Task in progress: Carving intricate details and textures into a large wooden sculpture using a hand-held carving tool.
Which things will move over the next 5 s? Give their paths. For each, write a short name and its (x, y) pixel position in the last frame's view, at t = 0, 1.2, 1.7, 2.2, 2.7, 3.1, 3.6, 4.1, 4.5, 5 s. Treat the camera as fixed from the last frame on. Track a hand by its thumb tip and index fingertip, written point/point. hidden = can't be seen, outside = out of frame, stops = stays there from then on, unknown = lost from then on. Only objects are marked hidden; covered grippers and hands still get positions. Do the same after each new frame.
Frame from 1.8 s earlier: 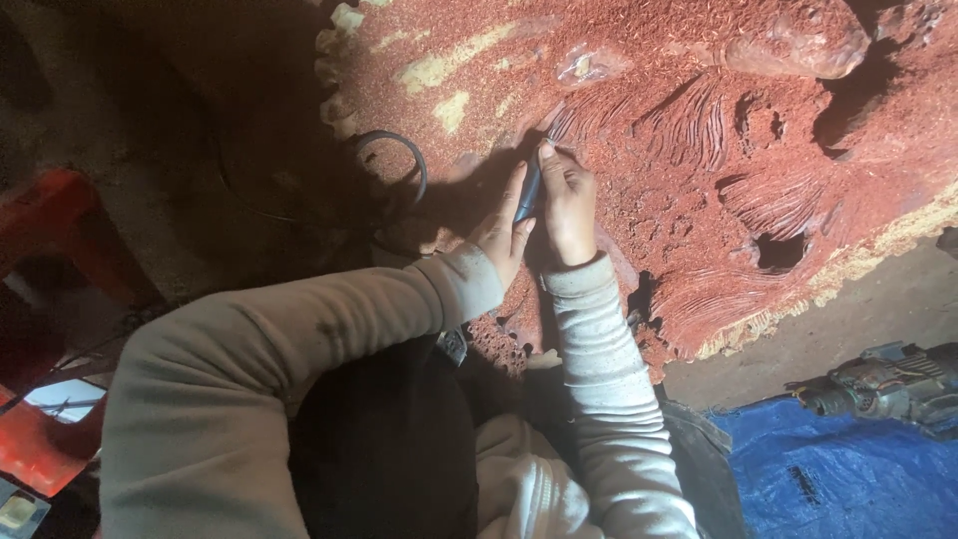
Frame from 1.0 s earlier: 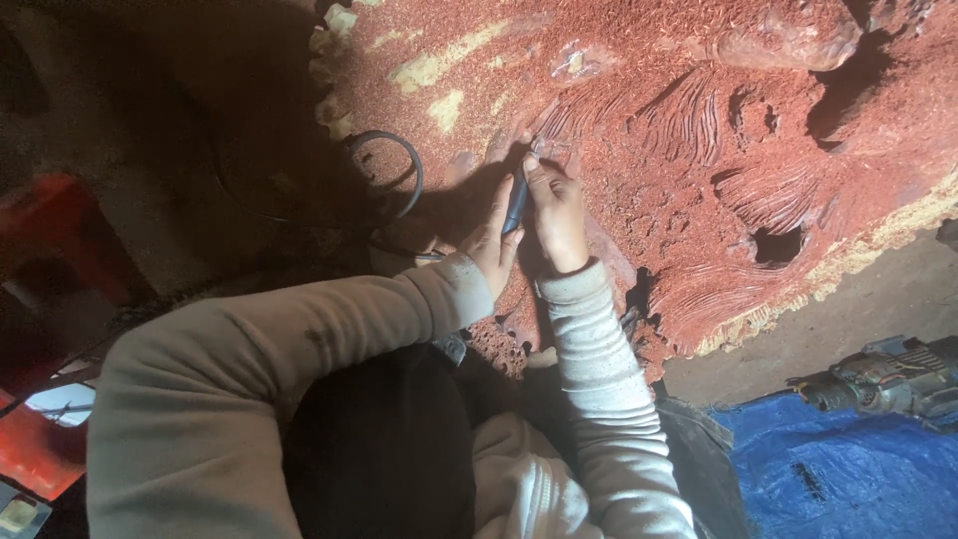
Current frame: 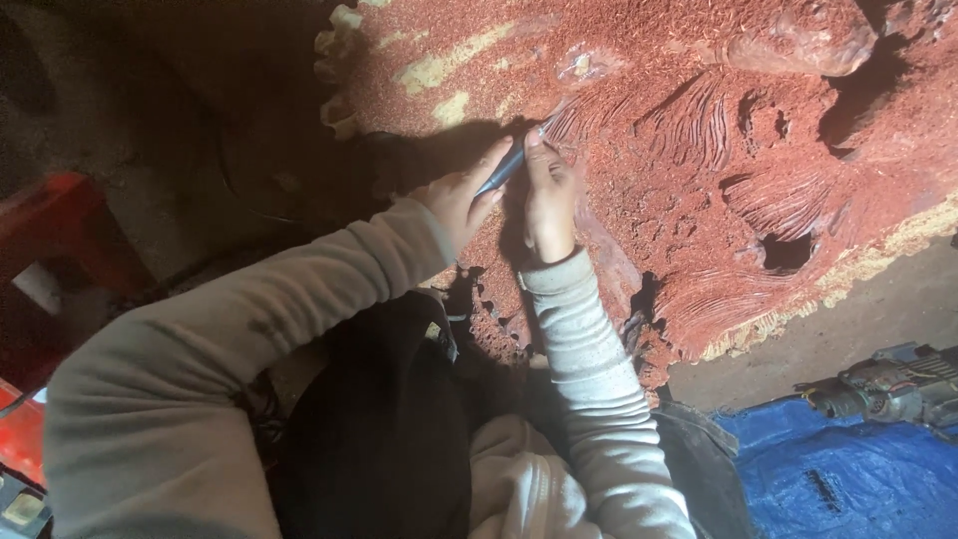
dark blue rotary carving tool: (506, 168) (520, 131) (518, 139) (514, 151) (511, 162) (507, 169) (497, 173) (494, 166) (519, 145) (511, 145)
left hand: (494, 184)/(506, 136) (502, 152)/(524, 102) (502, 169)/(520, 112) (499, 179)/(515, 126) (499, 191)/(507, 139) (496, 194)/(503, 144) (486, 198)/(498, 149) (480, 191)/(494, 141) (504, 171)/(520, 116) (493, 167)/(515, 117)
right hand: (534, 130)/(508, 162) (557, 109)/(525, 123) (554, 107)/(522, 130) (547, 123)/(515, 141) (540, 130)/(511, 149) (536, 137)/(508, 158) (529, 143)/(504, 166) (519, 132)/(496, 161) (550, 112)/(519, 143) (541, 113)/(506, 140)

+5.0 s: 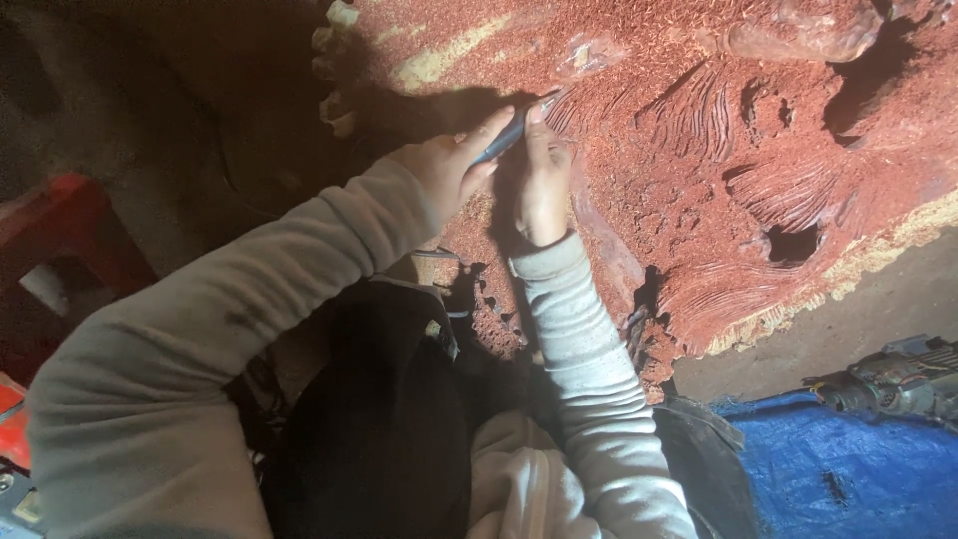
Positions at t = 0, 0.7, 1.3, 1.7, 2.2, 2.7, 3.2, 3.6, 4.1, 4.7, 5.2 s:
dark blue rotary carving tool: (504, 139) (507, 137) (505, 153) (500, 155) (490, 160) (500, 148) (499, 158) (508, 132) (507, 140) (499, 149) (484, 158)
left hand: (487, 162)/(509, 111) (493, 165)/(510, 109) (489, 181)/(504, 128) (484, 185)/(499, 130) (473, 188)/(489, 135) (485, 179)/(502, 125) (485, 183)/(500, 130) (493, 157)/(509, 103) (492, 168)/(508, 114) (484, 177)/(500, 120) (468, 187)/(488, 133)
right hand: (533, 106)/(499, 135) (535, 110)/(509, 124) (537, 122)/(507, 140) (531, 126)/(503, 146) (520, 131)/(496, 154) (529, 113)/(506, 139) (526, 119)/(499, 148) (542, 107)/(513, 116) (537, 108)/(509, 134) (532, 118)/(505, 142) (514, 127)/(489, 152)

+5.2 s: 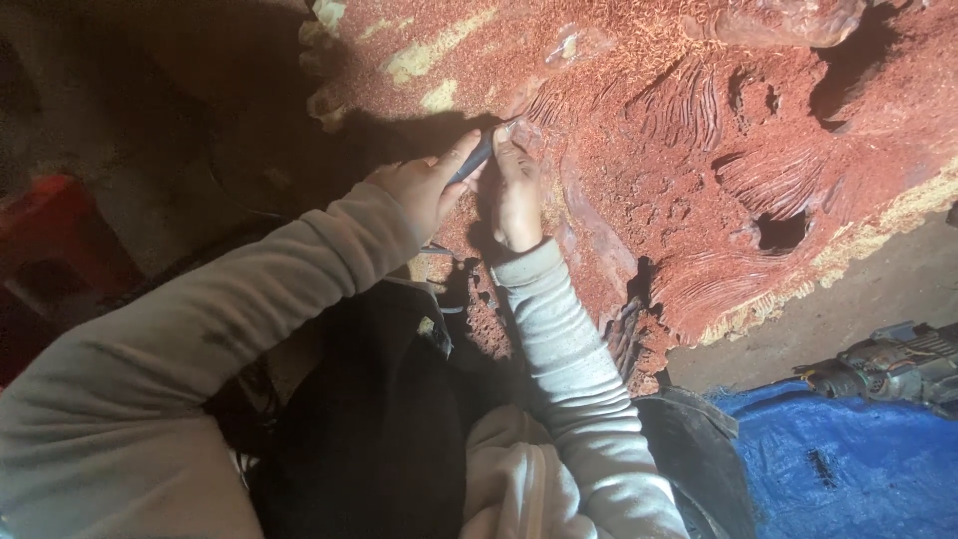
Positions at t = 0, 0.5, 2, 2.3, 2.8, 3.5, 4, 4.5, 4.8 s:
dark blue rotary carving tool: (474, 157) (499, 136) (485, 155) (470, 188) (485, 173) (479, 162) (471, 168) (491, 151) (493, 161)
left hand: (459, 187)/(478, 132) (486, 166)/(500, 110) (478, 185)/(483, 134) (468, 210)/(469, 162) (481, 196)/(489, 147) (468, 184)/(483, 133) (465, 190)/(476, 140) (485, 178)/(493, 124) (491, 188)/(494, 134)
right hand: (503, 125)/(479, 151) (531, 103)/(502, 133) (511, 123)/(486, 152) (499, 148)/(474, 176) (505, 135)/(488, 177) (510, 121)/(488, 165) (500, 128)/(483, 166) (517, 106)/(501, 153) (514, 112)/(500, 161)

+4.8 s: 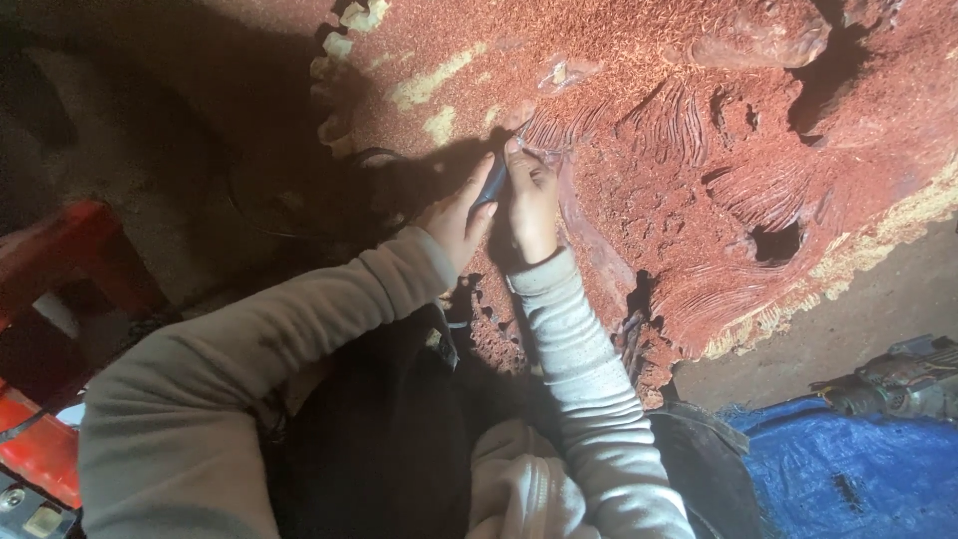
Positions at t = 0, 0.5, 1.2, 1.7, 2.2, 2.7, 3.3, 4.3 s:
dark blue rotary carving tool: (491, 183) (490, 195) (499, 180) (491, 185) (480, 190) (487, 200) (485, 205) (478, 224)
left hand: (490, 207)/(492, 158) (489, 216)/(488, 169) (498, 205)/(501, 155) (484, 209)/(488, 160) (473, 215)/(478, 167) (484, 222)/(488, 174) (482, 226)/(485, 180) (469, 249)/(477, 202)
right hand: (510, 138)/(497, 183) (507, 148)/(495, 194) (522, 137)/(509, 182) (513, 146)/(498, 187) (504, 152)/(487, 192) (507, 158)/(491, 198) (503, 163)/(491, 203) (498, 197)/(486, 219)

